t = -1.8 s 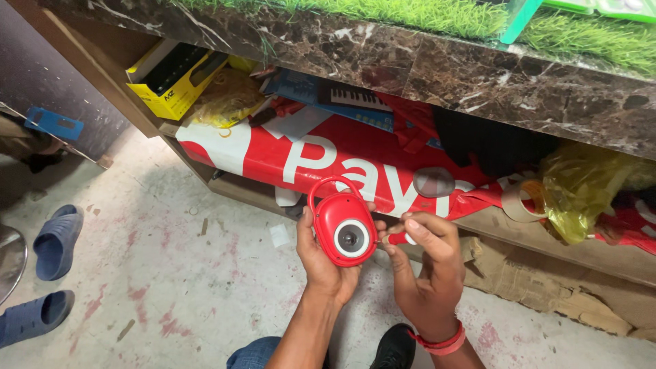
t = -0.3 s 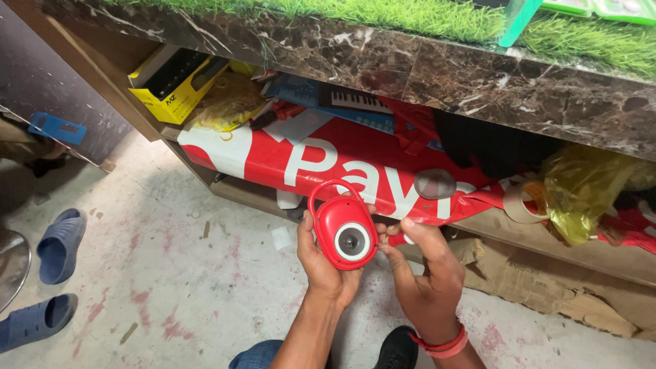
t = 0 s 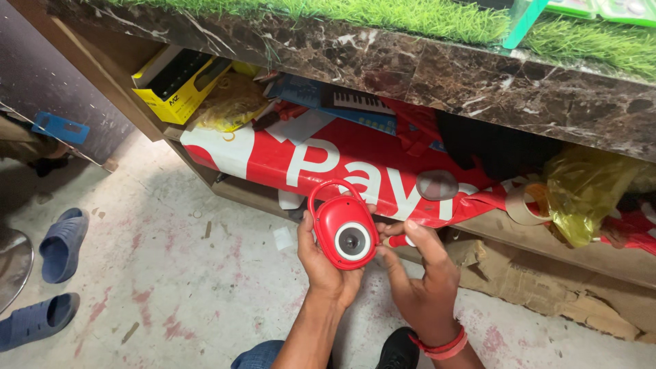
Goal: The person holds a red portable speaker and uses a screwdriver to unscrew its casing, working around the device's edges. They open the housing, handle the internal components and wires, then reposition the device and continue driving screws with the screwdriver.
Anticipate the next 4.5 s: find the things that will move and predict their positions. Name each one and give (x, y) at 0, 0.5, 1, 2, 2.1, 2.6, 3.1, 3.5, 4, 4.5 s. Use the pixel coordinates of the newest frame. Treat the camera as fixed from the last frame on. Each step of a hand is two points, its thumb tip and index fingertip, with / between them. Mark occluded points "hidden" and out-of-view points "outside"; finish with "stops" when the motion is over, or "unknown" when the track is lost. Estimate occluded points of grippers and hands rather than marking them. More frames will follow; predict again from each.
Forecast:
red screwdriver with white cap: (396, 241) (424, 244) (408, 246) (392, 246) (397, 245) (407, 248) (403, 245) (399, 250) (391, 247) (398, 242)
right hand: (382, 249)/(411, 222) (405, 249)/(458, 226) (393, 252)/(434, 232) (390, 251)/(403, 234) (393, 253)/(408, 231) (396, 254)/(431, 236) (392, 252)/(422, 230) (389, 256)/(413, 235) (376, 255)/(398, 233) (393, 250)/(421, 235)

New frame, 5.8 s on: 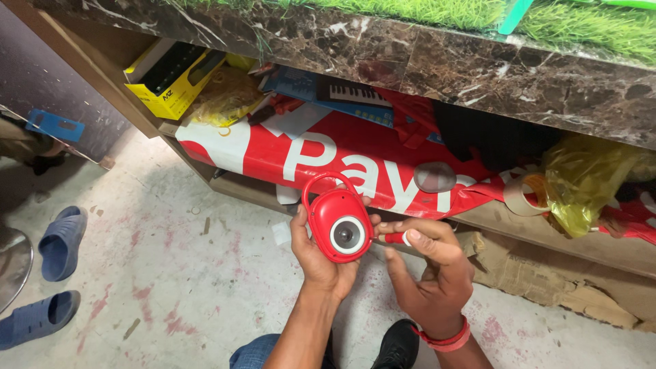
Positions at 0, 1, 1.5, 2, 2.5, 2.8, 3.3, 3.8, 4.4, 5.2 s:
red portable speaker: (340, 222) (341, 222) (340, 223) (340, 222) (339, 222) (338, 222) (341, 223) (340, 224) (350, 229) (358, 229)
red screwdriver with white cap: (391, 238) (397, 236) (394, 236) (392, 239) (390, 238) (396, 234) (397, 235) (436, 219) (428, 225) (422, 223)
left hand: (298, 206)/(349, 188) (298, 205)/(351, 189) (297, 205)/(351, 189) (297, 205)/(351, 189) (297, 205)/(350, 190) (296, 205)/(349, 189) (298, 206)/(354, 191) (299, 204)/(353, 189) (308, 204)/(365, 191) (319, 202)/(375, 198)
right hand: (387, 250)/(410, 234) (394, 245)/(421, 232) (395, 242)/(419, 232) (390, 245)/(416, 233) (388, 246)/(411, 236) (403, 240)/(420, 231) (389, 246)/(420, 233) (443, 219)/(471, 199) (434, 230)/(458, 222) (424, 226)/(440, 212)

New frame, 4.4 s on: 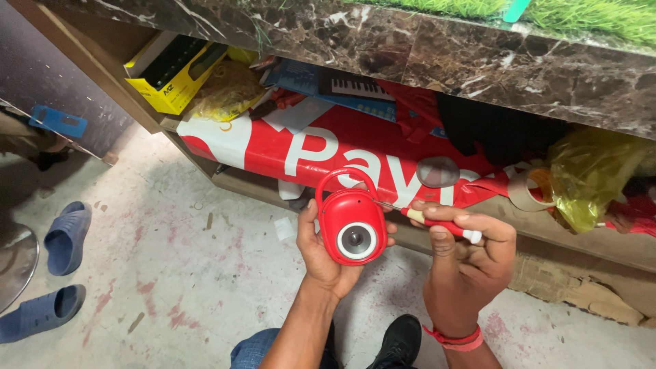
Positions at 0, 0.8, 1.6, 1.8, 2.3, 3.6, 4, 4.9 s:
red portable speaker: (352, 224) (360, 224) (373, 234) stops
left hand: (309, 199)/(367, 186) (320, 197)/(377, 193) (341, 198)/(396, 209) (342, 200)/(397, 210) (340, 198)/(396, 210) (335, 198)/(391, 205) (334, 198)/(391, 203) (340, 200)/(396, 208)
right hand: (436, 225)/(461, 217) (426, 221)/(442, 207) (424, 219)/(470, 215) (425, 219)/(468, 215) (417, 222)/(449, 214) (420, 224)/(462, 222) (422, 228)/(467, 225) (422, 224)/(458, 225)

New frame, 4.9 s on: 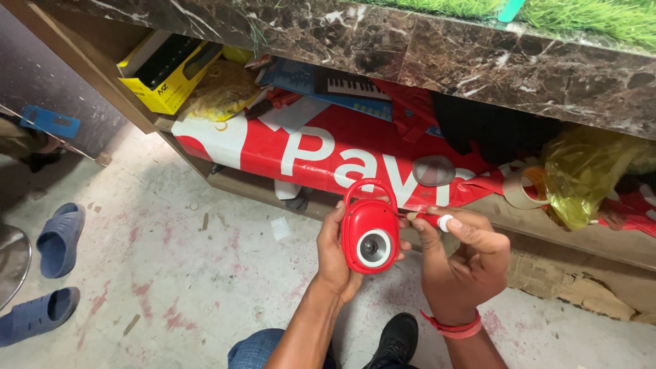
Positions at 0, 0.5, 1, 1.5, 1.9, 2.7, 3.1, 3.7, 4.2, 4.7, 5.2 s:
right hand: (418, 223)/(455, 224) (417, 226)/(454, 222) (418, 225)/(467, 220) (426, 221)/(459, 223) (425, 223)/(457, 222) (440, 221)/(468, 218) (440, 219)/(470, 214) (422, 228)/(470, 220) (431, 223)/(462, 218) (433, 224)/(460, 220) (440, 224)/(474, 223)

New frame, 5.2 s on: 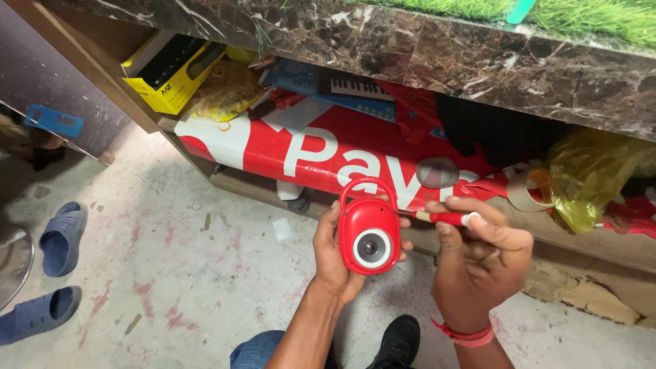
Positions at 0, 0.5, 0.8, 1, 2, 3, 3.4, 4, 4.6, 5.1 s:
red portable speaker: (369, 233) (373, 235) (372, 233) (367, 229) (346, 221) stops
red screwdriver with white cap: (438, 217) (436, 222) (452, 211) (468, 209) (420, 233) (414, 238) (414, 236) (407, 240) (401, 236) (401, 238)
left hand: (333, 200)/(392, 204) (338, 200)/(397, 207) (336, 199)/(396, 206) (330, 199)/(390, 202) (300, 201)/(355, 181) (300, 202)/(356, 182) (300, 202)/(356, 182) stops
right hand: (444, 227)/(479, 226) (444, 228)/(474, 222) (443, 216)/(492, 202) (462, 212)/(513, 196) (407, 239)/(457, 221) (402, 244)/(451, 232) (401, 242)/(450, 228) (395, 245)/(437, 233) (395, 242)/(421, 229) (396, 242)/(423, 232)

